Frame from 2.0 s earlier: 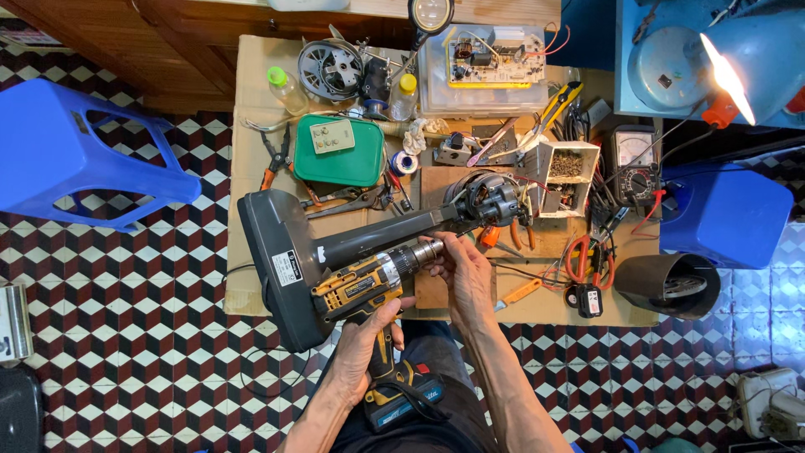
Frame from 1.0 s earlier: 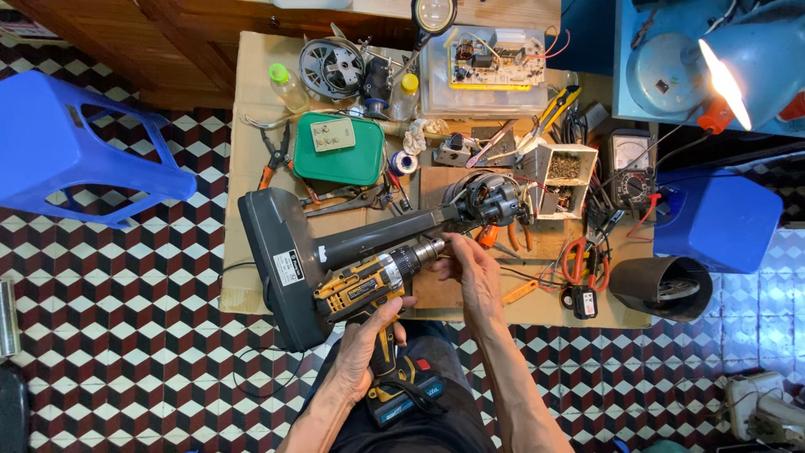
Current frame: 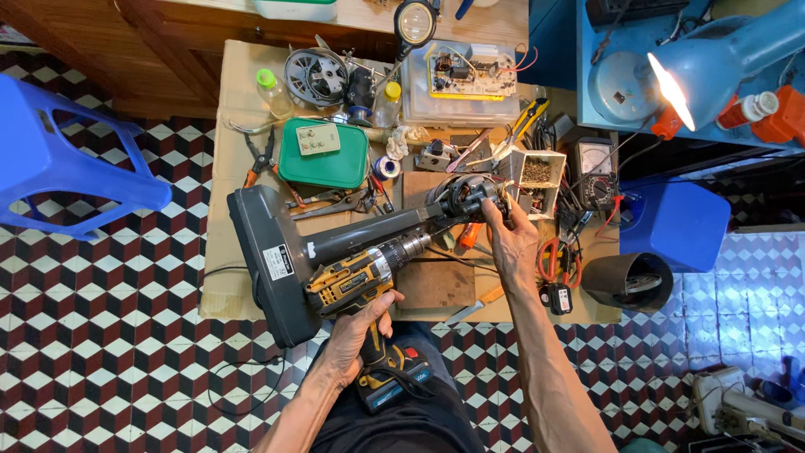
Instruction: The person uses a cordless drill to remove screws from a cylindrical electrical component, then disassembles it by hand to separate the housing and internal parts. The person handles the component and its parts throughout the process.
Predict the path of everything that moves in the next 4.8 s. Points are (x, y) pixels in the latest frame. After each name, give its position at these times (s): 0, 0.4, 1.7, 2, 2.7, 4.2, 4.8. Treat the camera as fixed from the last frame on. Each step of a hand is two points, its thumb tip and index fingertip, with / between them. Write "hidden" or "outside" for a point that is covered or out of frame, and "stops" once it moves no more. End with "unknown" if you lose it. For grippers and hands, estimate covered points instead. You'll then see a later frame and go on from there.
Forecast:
left hand: (389, 299)/(401, 301) (388, 298)/(396, 305) (385, 298)/(388, 297) (386, 294)/(389, 295) (382, 292)/(387, 292) (376, 297)/(391, 288) (380, 299)/(393, 285)
right hand: (487, 204)/(490, 193) (490, 208)/(494, 193) (488, 205)/(491, 195) (489, 206)/(493, 190) (491, 207)/(494, 195) (471, 234)/(463, 227) (469, 233)/(462, 226)

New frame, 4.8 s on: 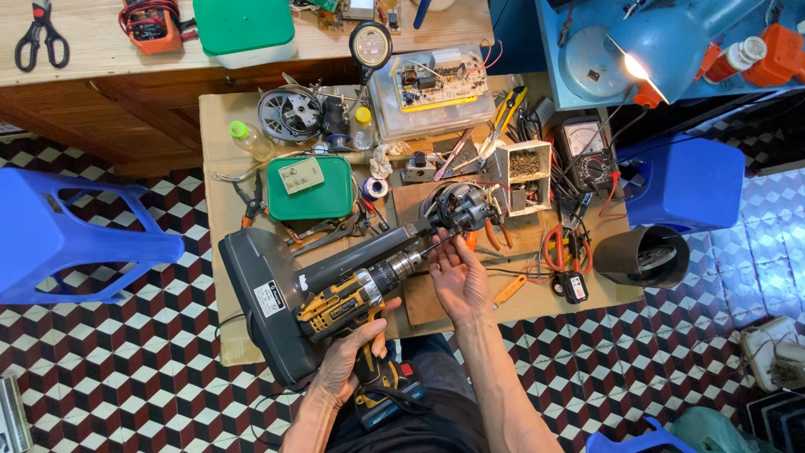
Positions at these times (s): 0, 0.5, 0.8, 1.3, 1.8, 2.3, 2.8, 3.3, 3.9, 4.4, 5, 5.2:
yellow and black cordless drill: (350, 302) (350, 303) (349, 304) (350, 302) (350, 300) (351, 301) (350, 306) (357, 313) (389, 325) (380, 281) (363, 293) (363, 293)
dark grey fan stand with motor stator: (311, 278) (311, 278) (311, 278) (311, 278) (311, 278) (311, 278) (311, 278) (311, 278) (311, 278) (311, 278) (346, 293) (343, 291)
left hand: (382, 324)/(395, 305) (383, 323)/(398, 306) (382, 325)/(394, 306) (382, 323)/(392, 317) (382, 321)/(388, 319) (382, 324)/(390, 321) (385, 329)/(398, 316) (371, 348)/(370, 330) (410, 349)/(405, 334) (390, 285)/(378, 279) (479, 248)/(461, 229) (476, 245)/(466, 233)
right hand: (461, 240)/(454, 234) (460, 241)/(454, 234) (460, 243)/(452, 234) (460, 240)/(452, 234) (460, 238)/(454, 232) (460, 237)/(454, 232) (456, 239)/(452, 235) (445, 241)/(441, 236) (499, 309)/(495, 304) (504, 328)/(495, 324) (509, 266)/(500, 262) (507, 268)/(498, 264)

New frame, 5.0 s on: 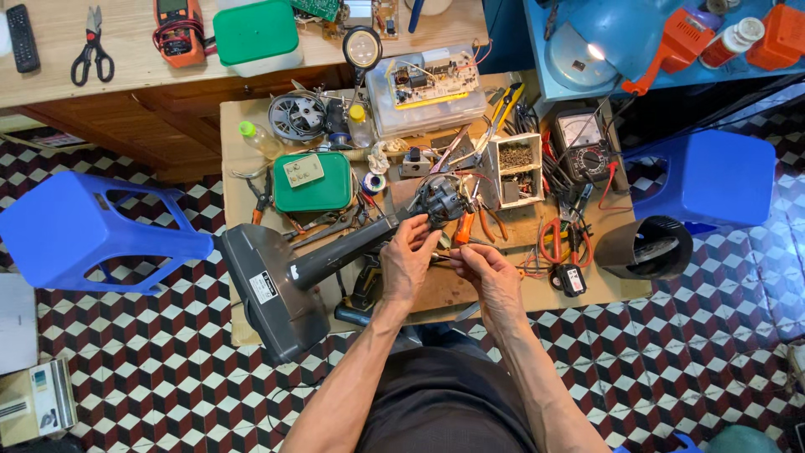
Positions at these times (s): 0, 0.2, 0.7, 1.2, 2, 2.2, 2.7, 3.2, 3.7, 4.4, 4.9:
left hand: (439, 233)/(425, 216) (437, 230)/(429, 219) (428, 229)/(421, 221) (412, 227)/(411, 219) (408, 232)/(416, 230) (413, 241)/(419, 238) (426, 253)/(433, 252) (582, 272)/(591, 279) (624, 287)/(615, 288) (569, 279)/(558, 282) (589, 271)/(581, 277)
right hand: (469, 251)/(463, 248) (467, 252)/(461, 250) (452, 250)/(446, 249) (438, 245)/(433, 243) (431, 244)/(421, 241) (432, 246)/(420, 247) (441, 257)/(434, 258) (604, 283)/(603, 274) (725, 310)/(722, 307) (714, 275)/(715, 270) (752, 295)/(733, 291)

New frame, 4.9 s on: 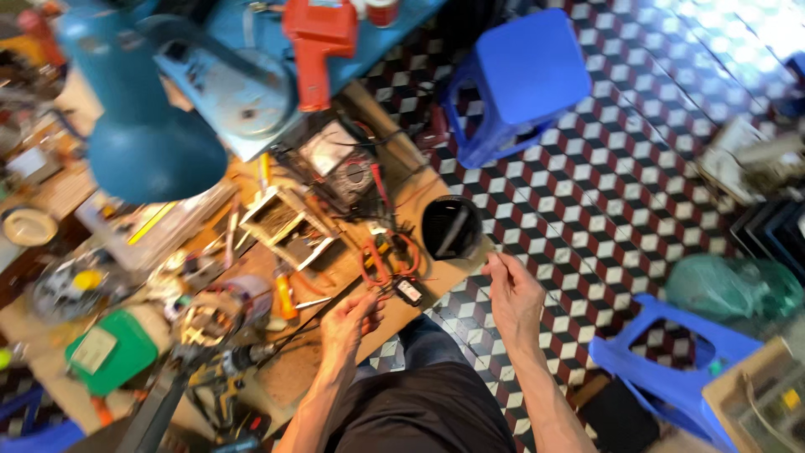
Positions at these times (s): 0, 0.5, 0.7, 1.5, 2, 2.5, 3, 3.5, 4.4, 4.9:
dark grey fan stand with motor stator: (153, 415) (153, 415) (153, 415) (153, 415) (167, 427) (180, 418) (178, 421) (179, 410) (190, 415) (187, 417)
round metal motor housing with gearbox: (209, 320) (209, 320) (209, 320) (209, 320) (216, 307) (244, 289) (239, 290) (224, 296) (214, 303) (211, 302)
left hand: (371, 297)/(375, 300) (250, 367)/(286, 343) (219, 408)/(256, 378) (219, 396)/(231, 373) (208, 355)/(132, 338) (214, 332)/(169, 307) (211, 328)/(180, 304) (197, 360)/(135, 328) (173, 355)/(157, 327) (187, 363)/(182, 355)
right hand: (493, 261)/(485, 258) (309, 292)/(303, 296) (293, 311)/(292, 307) (298, 365)/(312, 321) (224, 318)/(216, 271) (249, 322)/(226, 273) (235, 327)/(211, 279) (208, 339)/(195, 301) (171, 359)/(131, 324) (168, 356)/(126, 318)

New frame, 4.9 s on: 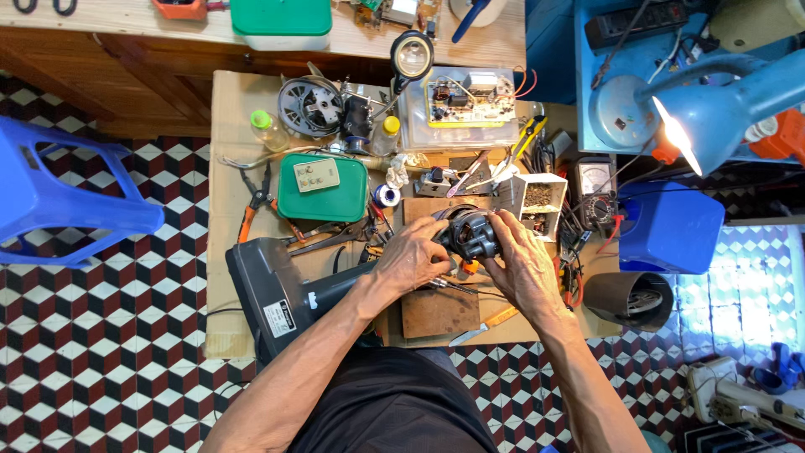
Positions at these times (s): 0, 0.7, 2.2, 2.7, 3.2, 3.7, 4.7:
dark grey fan stand with motor stator: (323, 296) (321, 292) (331, 294) (337, 293) (344, 298) (349, 298) (333, 291)
round metal motor housing with gearbox: (474, 234) (478, 237) (486, 237) (489, 240) (487, 244) (488, 244) (498, 239)
left hand: (448, 268)/(449, 260) (462, 259)/(476, 206) (488, 281)/(474, 201) (501, 260)/(494, 207) (508, 264)/(504, 212) (509, 264)/(505, 211) (475, 267)/(486, 203)
right hand: (482, 259)/(494, 213) (480, 258)/(492, 215) (536, 275)/(538, 264) (508, 268)/(517, 247) (512, 271)/(518, 249) (516, 271)/(524, 246) (483, 248)/(524, 223)

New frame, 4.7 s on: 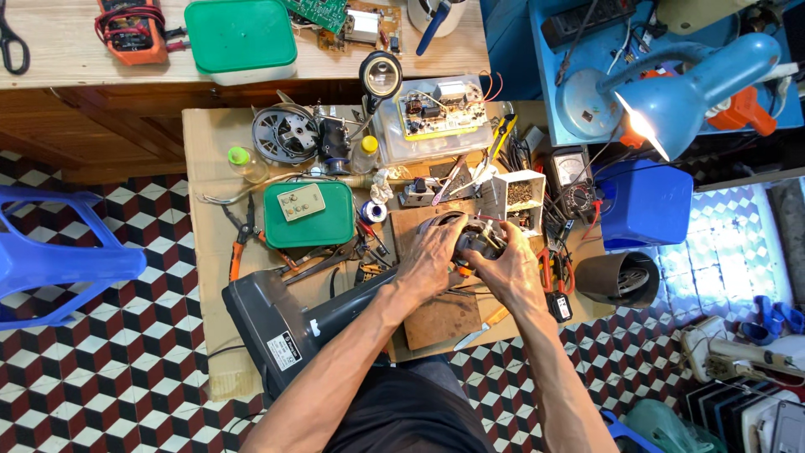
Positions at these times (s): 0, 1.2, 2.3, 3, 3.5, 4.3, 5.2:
dark grey fan stand with motor stator: (324, 321) (322, 324) (308, 326) (317, 324) (306, 341) stops
round metal motor housing with gearbox: (479, 240) (477, 242) (519, 251) (585, 296) (583, 265) (564, 262) (562, 260)
left hand: (461, 272)/(463, 209) (462, 273)/(459, 222) (458, 241)/(447, 220) (466, 235)/(449, 209) (603, 290)/(573, 259) (569, 284)/(554, 267) (385, 191)/(377, 189)
right hand: (467, 254)/(502, 223) (474, 259)/(509, 224) (525, 281)/(548, 225) (622, 306)/(560, 268) (626, 264)/(566, 250) (592, 267)/(558, 254) (592, 272)/(557, 248)

